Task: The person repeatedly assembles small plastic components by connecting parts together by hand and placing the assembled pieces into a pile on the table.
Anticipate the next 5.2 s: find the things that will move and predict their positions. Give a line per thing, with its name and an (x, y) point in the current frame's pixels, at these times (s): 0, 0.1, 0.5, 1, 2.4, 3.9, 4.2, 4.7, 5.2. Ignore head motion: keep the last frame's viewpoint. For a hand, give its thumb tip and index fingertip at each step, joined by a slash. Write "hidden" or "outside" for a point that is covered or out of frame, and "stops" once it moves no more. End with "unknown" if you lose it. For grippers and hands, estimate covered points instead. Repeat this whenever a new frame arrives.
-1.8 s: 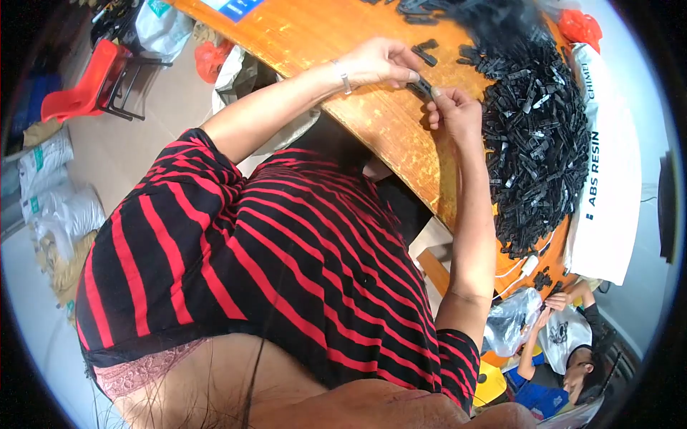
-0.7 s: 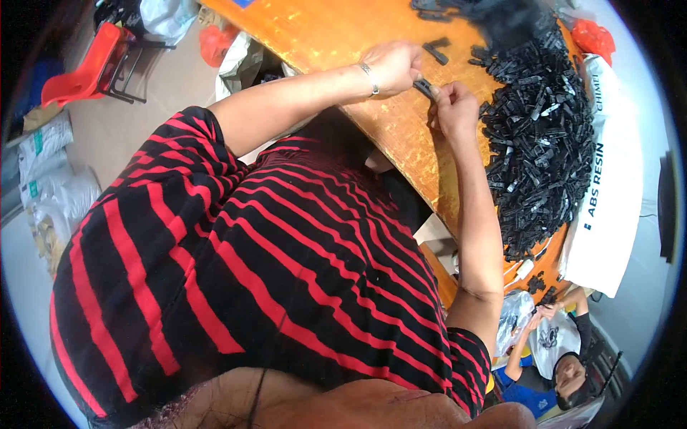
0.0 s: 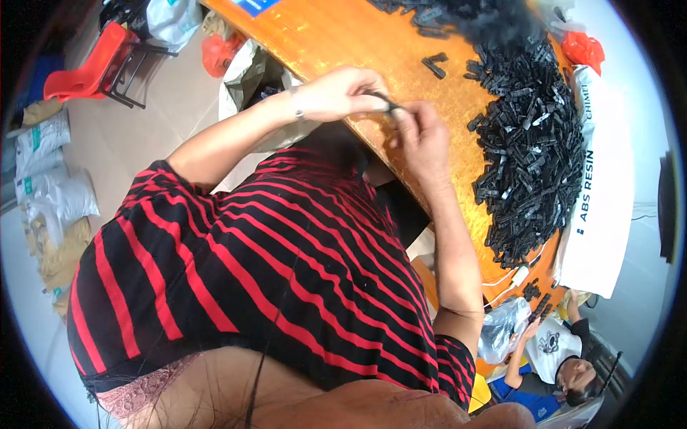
long black plastic strip: (383, 101) (353, 104) hidden hidden hidden hidden hidden hidden hidden
short black plastic clip: (390, 108) (360, 112) hidden hidden hidden hidden hidden hidden hidden
short black plastic clip: (434, 68) (434, 68) (430, 64) (411, 79) (409, 95) (405, 104) (404, 101) hidden hidden
long black plastic strip: hidden hidden hidden hidden (416, 89) (400, 97) (396, 93) hidden hidden
short black plastic clip: hidden hidden hidden hidden hidden hidden hidden (473, 128) (424, 81)
left hand: (384, 104)/(384, 103) (343, 105)/(345, 101) (342, 49)/(341, 42) (435, 40)/(430, 30) (419, 79)/(414, 81) (408, 89)/(399, 79) (396, 98)/(387, 93) (286, 65)/(285, 59) (375, 7)/outside
right hand: (396, 111)/(399, 113) (372, 119)/(375, 119) (430, 68)/(434, 64) (420, 87)/(424, 85) (423, 98)/(422, 101) (415, 99)/(421, 105) (409, 100)/(411, 106) (482, 126)/(480, 123) (428, 89)/(433, 82)

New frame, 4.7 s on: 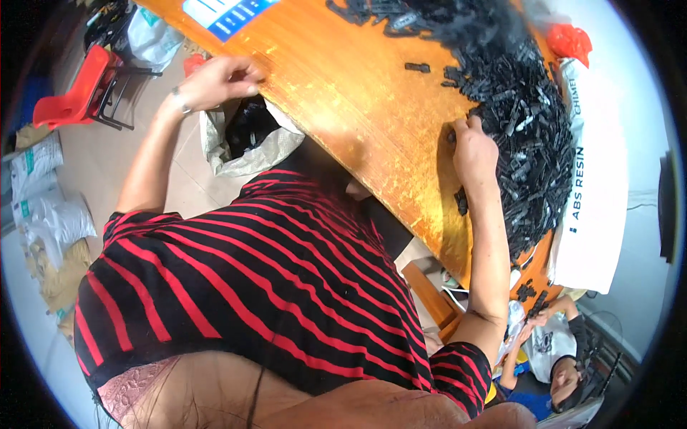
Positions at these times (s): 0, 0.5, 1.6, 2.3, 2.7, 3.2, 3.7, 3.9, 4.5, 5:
short black plastic clip: (453, 136) (399, 93) (384, 90) (383, 90) (373, 108) (281, 126) hidden hidden hidden hidden
long black plastic strip: hidden hidden (387, 84) (383, 85) (370, 103) (277, 122) hidden hidden hidden hidden
bunch of black plastic strips: hidden hidden hidden hidden hidden hidden (483, 53) (498, 58) (485, 60) (485, 61)
left hand: (256, 91)/(255, 84) (345, 19)/(348, 8) (382, 79)/(374, 74) (378, 80)/(368, 75) (364, 105)/(357, 105) (266, 125)/(263, 124) (401, 66)/(409, 59) (477, 71)/(498, 70) (468, 85)/(478, 76) (469, 82)/(486, 77)
right hand: (461, 134)/(460, 130) (403, 100)/(409, 93) (394, 85)/(398, 91) (389, 87)/(397, 96) (382, 100)/(388, 107) (353, 142)/(362, 128) (463, 145)/(477, 128) (462, 145)/(475, 127) (459, 144)/(471, 131) (459, 146)/(469, 133)

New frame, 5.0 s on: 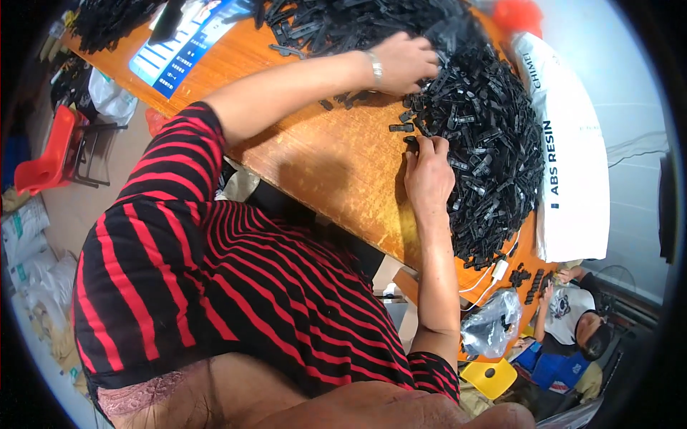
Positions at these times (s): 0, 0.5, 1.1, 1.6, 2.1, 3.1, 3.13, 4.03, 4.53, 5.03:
bunch of black plastic strips: (421, 63) (436, 78) (352, 94) (358, 102) stops
short black plastic clip: hidden hidden hidden (299, 119) (306, 124) (340, 168) (347, 175) (316, 165) stops
long black plastic strip: hidden hidden hidden hidden hidden (330, 120) (330, 120) (311, 136) (323, 145) (321, 161)
left hand: (413, 87)/(430, 77) (412, 99)/(438, 95) (339, 100)/(360, 88) (293, 115)/(298, 98) (308, 120)/(317, 107) (336, 167)/(339, 154) (345, 173)/(348, 160) (310, 135)/(305, 139) (321, 145)/(323, 142) (317, 150)/(308, 150)
right hand: (413, 155)/(421, 139) (413, 154)/(420, 141) (392, 150)/(399, 137) (376, 133)/(379, 123) (383, 131)/(390, 124) (384, 134)/(391, 133) (385, 134)/(391, 133) (330, 166)/(336, 166) (335, 155)/(331, 154) (330, 163)/(335, 169)

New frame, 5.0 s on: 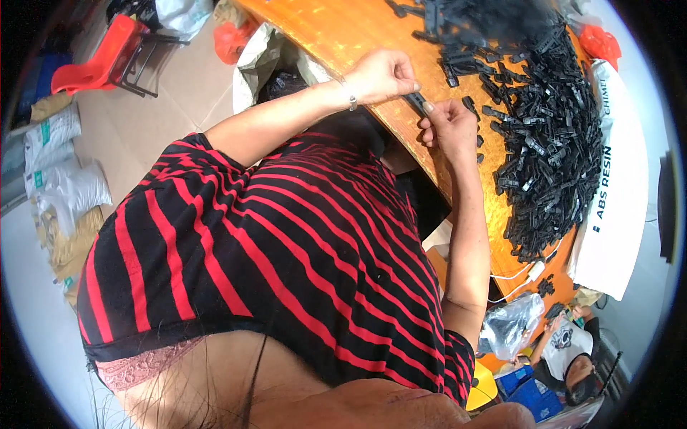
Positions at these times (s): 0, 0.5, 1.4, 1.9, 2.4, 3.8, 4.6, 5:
short black plastic clip: hidden hidden hidden (436, 85) (430, 80) (416, 90) (417, 98) (418, 97)
long black plastic strip: hidden hidden hidden (459, 69) (427, 56) (411, 79) (418, 93) (419, 94)
left hand: (417, 88)/(408, 85) (409, 90)/(399, 83) (298, 79)/(294, 72) (451, 64)/(442, 58) (418, 54)/(409, 52) (401, 71)/(396, 73) (413, 82)/(401, 78) (415, 83)/(405, 74)
right hand: (426, 105)/(429, 112) (421, 106)/(433, 116) (448, 93)/(457, 92) (431, 91)/(443, 97) (437, 91)/(435, 84) (427, 85)/(437, 88) (425, 96)/(430, 106) (424, 97)/(434, 106)

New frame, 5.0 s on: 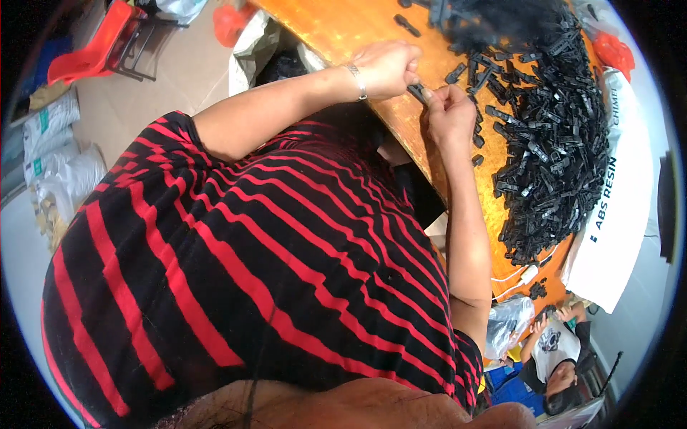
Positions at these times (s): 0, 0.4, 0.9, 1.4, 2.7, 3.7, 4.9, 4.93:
short black plastic clip: hidden (454, 75) (454, 75) (443, 72) (426, 83) (417, 98) hidden hidden
long black plastic strip: hidden hidden hidden (433, 17) (429, 76) (412, 91) hidden hidden
left hand: (415, 78)/(405, 69) (409, 95)/(404, 93) (298, 70)/(299, 58) (427, 10)/(436, 5) (424, 66)/(419, 64) (410, 93)/(405, 93) (475, 92)/(471, 82) (475, 91)/(470, 81)
right hand: (424, 93)/(434, 103) (421, 100)/(433, 104) (410, 86)/(408, 81) (462, 81)/(459, 76) (439, 80)/(438, 90) (425, 94)/(437, 99) (475, 112)/(482, 111) (474, 112)/(482, 111)

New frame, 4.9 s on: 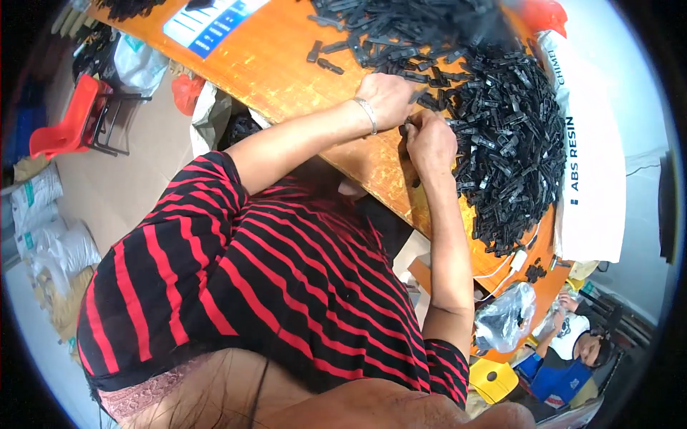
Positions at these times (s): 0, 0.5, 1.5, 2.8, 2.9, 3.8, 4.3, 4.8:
short black plastic clip: (406, 130) (374, 111) (362, 120) (371, 124) (368, 124) hidden hidden hidden
long black plastic strip: (416, 94) (383, 78) (363, 114) (362, 116) (360, 115) hidden hidden hidden
short black plastic clip: hidden hidden hidden hidden hidden (399, 85) (359, 108) (360, 108)
long black plastic strip: hidden hidden hidden hidden hidden hidden (382, 57) (367, 98)
left hand: (408, 106)/(403, 98) (370, 85)/(368, 85) (353, 107)/(347, 103) (358, 119)/(356, 116) (359, 119)/(357, 118) (382, 60)/(378, 47) (372, 56)/(367, 52) (364, 92)/(357, 90)
right hand: (412, 126)/(420, 122) (379, 115)/(387, 112) (372, 114)/(378, 121) (376, 119)/(388, 121) (374, 120)/(385, 121) (401, 94)/(408, 89) (366, 112)/(370, 110) (376, 96)/(379, 104)

